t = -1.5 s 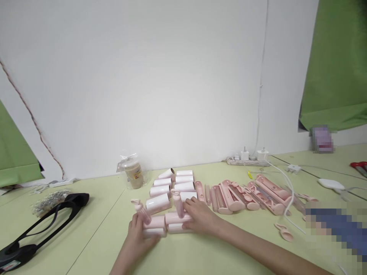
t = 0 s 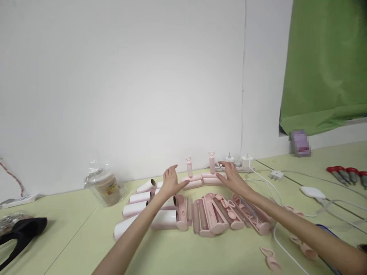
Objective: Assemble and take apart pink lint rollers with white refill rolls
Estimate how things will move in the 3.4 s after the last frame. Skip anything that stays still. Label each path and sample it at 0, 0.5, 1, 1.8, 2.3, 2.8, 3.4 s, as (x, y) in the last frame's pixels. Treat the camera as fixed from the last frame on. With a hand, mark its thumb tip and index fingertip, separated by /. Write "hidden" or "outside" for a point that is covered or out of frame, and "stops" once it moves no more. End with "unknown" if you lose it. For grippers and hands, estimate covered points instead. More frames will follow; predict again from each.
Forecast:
white refill roll: (126, 228) (132, 227) outside outside outside outside outside
translucent pink roller cover: hidden (133, 237) outside (189, 264) (156, 250) (157, 253) (157, 253)
round pink end cap: hidden hidden hidden outside outside (235, 264) outside
left hand: (187, 183)/(177, 168) (126, 238)/(118, 226) (133, 247)/(138, 247) (193, 213)/(186, 231) (144, 256)/(138, 235) outside/(201, 253) outside/(210, 260)
right hand: (217, 174)/(217, 164) outside outside/(197, 268) (219, 250)/(203, 254) (222, 256)/(212, 259) (236, 260)/(222, 235) outside

